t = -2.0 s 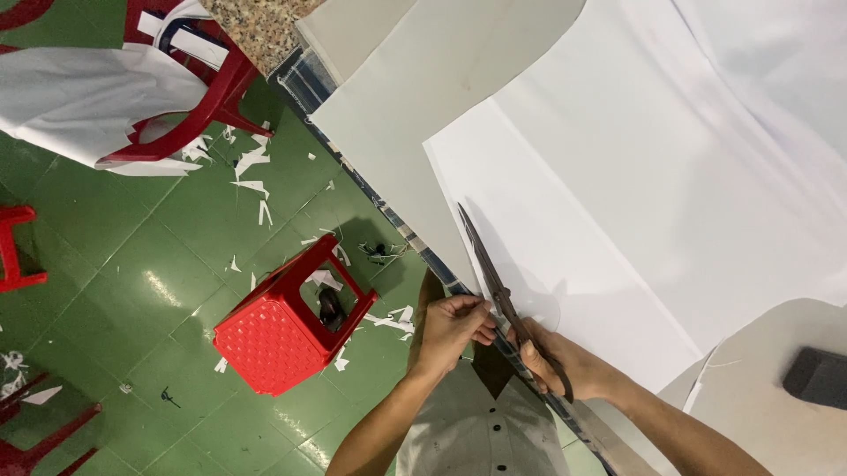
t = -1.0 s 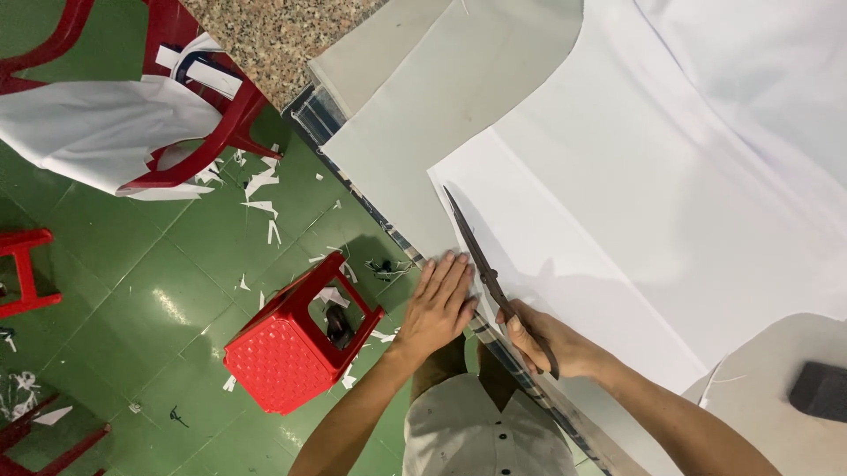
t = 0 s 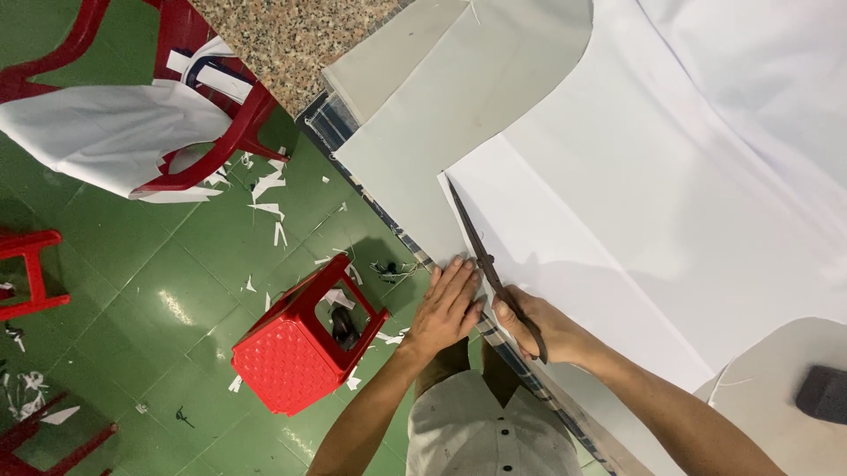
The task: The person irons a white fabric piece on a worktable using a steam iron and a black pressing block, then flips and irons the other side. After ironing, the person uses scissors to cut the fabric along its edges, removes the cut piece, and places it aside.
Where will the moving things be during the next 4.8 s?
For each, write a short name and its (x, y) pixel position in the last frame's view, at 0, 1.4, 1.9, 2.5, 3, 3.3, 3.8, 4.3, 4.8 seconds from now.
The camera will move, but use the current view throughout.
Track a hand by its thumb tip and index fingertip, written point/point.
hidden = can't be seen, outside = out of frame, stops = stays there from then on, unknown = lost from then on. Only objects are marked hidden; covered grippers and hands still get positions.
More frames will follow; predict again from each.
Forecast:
large black scissors: (491, 268) (560, 463) (548, 414) (543, 411) (550, 420) (550, 418) (552, 414) (585, 420) (629, 409)
white fabric garment piece: (701, 182) (701, 182) (649, 224) (648, 231) (647, 236) (648, 238) (646, 239) (652, 242) (684, 238)
left hand: (481, 301)/(482, 272) (540, 379)/(541, 383) (551, 365)/(549, 371) (551, 365)/(549, 372) (548, 364)/(547, 371) (549, 362)/(546, 371) (542, 358)/(538, 366) stops
right hand: (495, 301)/(497, 323) outside (545, 460)/(512, 432) (533, 454)/(512, 436) (545, 469)/(515, 447) (545, 468)/(518, 440) (552, 460)/(530, 439) (589, 467)/(587, 475) (641, 455)/(645, 460)

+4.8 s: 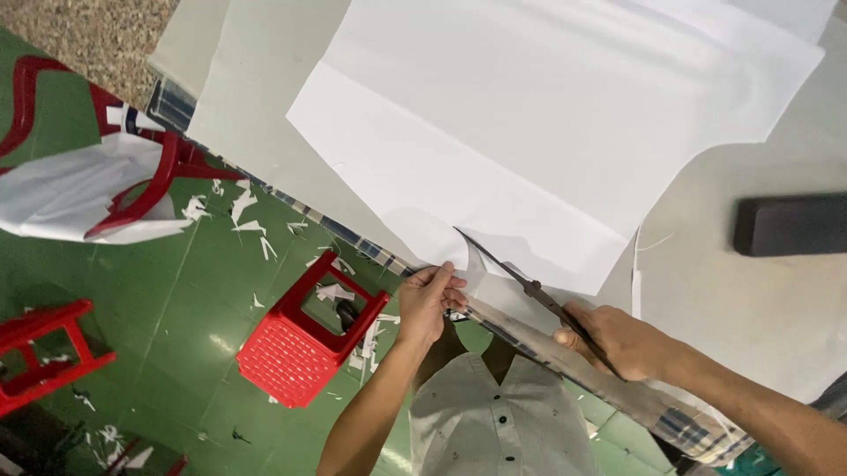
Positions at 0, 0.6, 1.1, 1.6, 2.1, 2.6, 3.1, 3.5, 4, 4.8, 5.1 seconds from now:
large black scissors: (536, 291) (573, 279) (526, 268) (511, 256) (518, 248) (591, 251) (572, 264) (389, 348) (289, 291) (285, 277) (294, 272)
white fabric garment piece: (549, 99) (567, 64) (565, 57) (559, 64) (553, 62) (519, 38) stops
left hand: (450, 265)/(452, 277) (448, 261)/(456, 270) (450, 262)/(456, 267) (451, 261)/(457, 266) (449, 261)/(454, 267) (400, 226)/(392, 210) (451, 345)/(492, 319) (347, 205)/(377, 180) (333, 155)/(376, 117) stops
right hand: (547, 330)/(566, 339) (615, 317)/(613, 325) (561, 298)/(554, 309) (542, 285)/(545, 298) (545, 271)/(571, 286) (633, 295)/(621, 305) (548, 314)/(514, 287) (344, 384)/(341, 367) (236, 324)/(244, 307) (240, 288)/(240, 284) (253, 283)/(248, 283)

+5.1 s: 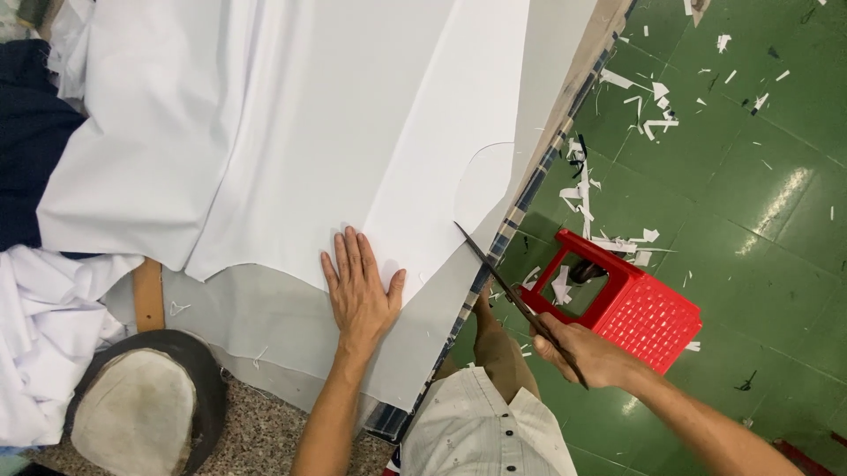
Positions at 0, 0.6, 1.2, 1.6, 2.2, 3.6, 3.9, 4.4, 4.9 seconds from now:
large black scissors: (520, 304) (494, 309) (482, 307) (456, 308) (445, 296) (581, 211) (575, 136) (547, 96) (498, 80)
left hand: (402, 270)/(359, 233) (403, 271)/(360, 234) (400, 271)/(358, 234) (395, 277)/(353, 239) (393, 279)/(350, 241) (396, 271)/(354, 240) (391, 263)/(344, 251) (469, 262)/(430, 289) (544, 229)/(521, 273)
right hand: (532, 341)/(534, 348) (501, 354)/(516, 368) (481, 344)/(485, 358) (448, 347)/(449, 361) (433, 331)/(426, 347) (589, 259)/(592, 278) (631, 163)/(636, 159) (594, 74)/(609, 69) (524, 48)/(544, 26)

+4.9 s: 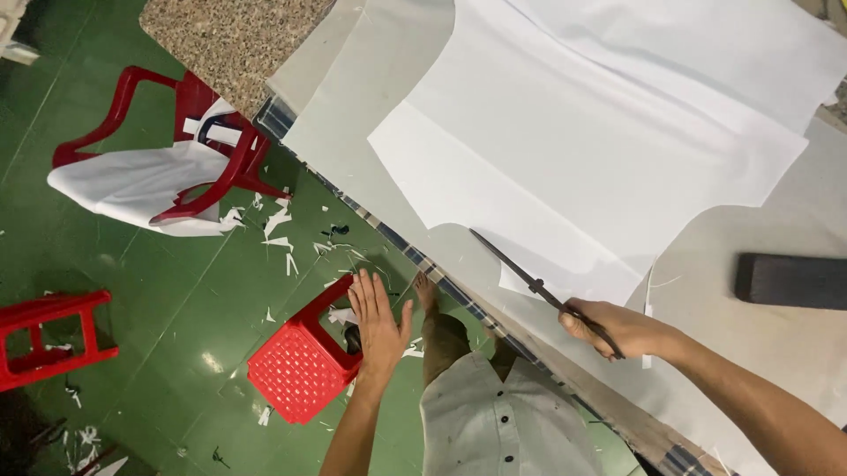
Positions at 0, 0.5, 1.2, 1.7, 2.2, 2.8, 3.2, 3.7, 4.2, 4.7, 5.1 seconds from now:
large black scissors: (540, 288) (536, 274) (610, 266) (745, 297) (664, 194) (757, 176) hidden hidden hidden (557, 130) (557, 130)
white fabric garment piece: (609, 112) (609, 112) (609, 112) (587, 122) (479, 134) (419, 177) (319, 184) (153, 227) (164, 179) (145, 141) (145, 141)
left hand: (409, 302)/(377, 274) (416, 322)/(377, 301) (485, 282)/(481, 259) (473, 239)/(457, 201) (278, 273)/(281, 265) (125, 254)/(138, 250) (27, 302)/(43, 300) outside (109, 186)/(88, 204) (162, 149)/(127, 131) (319, 165)/(304, 121)
right hand: (558, 312)/(571, 333) (563, 301)/(583, 321) (693, 333)/(673, 324) (802, 355)/(776, 361) (683, 248)/(722, 230) (674, 231)/(711, 204) (366, 163)/(367, 161) (91, 44)/(97, 54) (103, 96)/(89, 76) (148, 92)/(148, 68) (558, 266)/(585, 246)

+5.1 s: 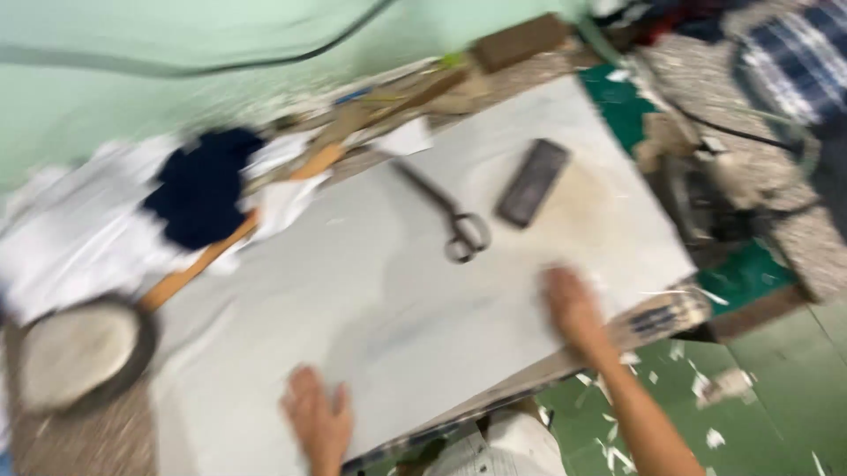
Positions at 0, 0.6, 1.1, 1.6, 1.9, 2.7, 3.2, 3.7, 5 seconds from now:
large black scissors: (447, 212) (447, 212) (481, 216) (484, 115) stops
black pressing block: (532, 182) (596, 203) (389, 125) (355, 115) stops
pale grey ironing cloth: (404, 278) (404, 278) (404, 278) (404, 278) (404, 278) (404, 278) (462, 253) (459, 266) (451, 286)
left hand: (342, 390)/(308, 371) (614, 250)/(587, 206) (397, 148)/(381, 117) (462, 231)/(457, 204) (403, 254)/(377, 236) (429, 416)/(419, 395) (413, 392)/(408, 369) (262, 425)/(267, 398) (458, 255)/(435, 235)
right hand: (546, 298)/(547, 272) (649, 256)/(659, 243) (488, 213)/(504, 196) (476, 112)/(472, 104) (394, 218)/(392, 192) (593, 394)/(593, 374) (622, 322)/(623, 325) (671, 347)/(659, 322) (565, 147)/(561, 132)

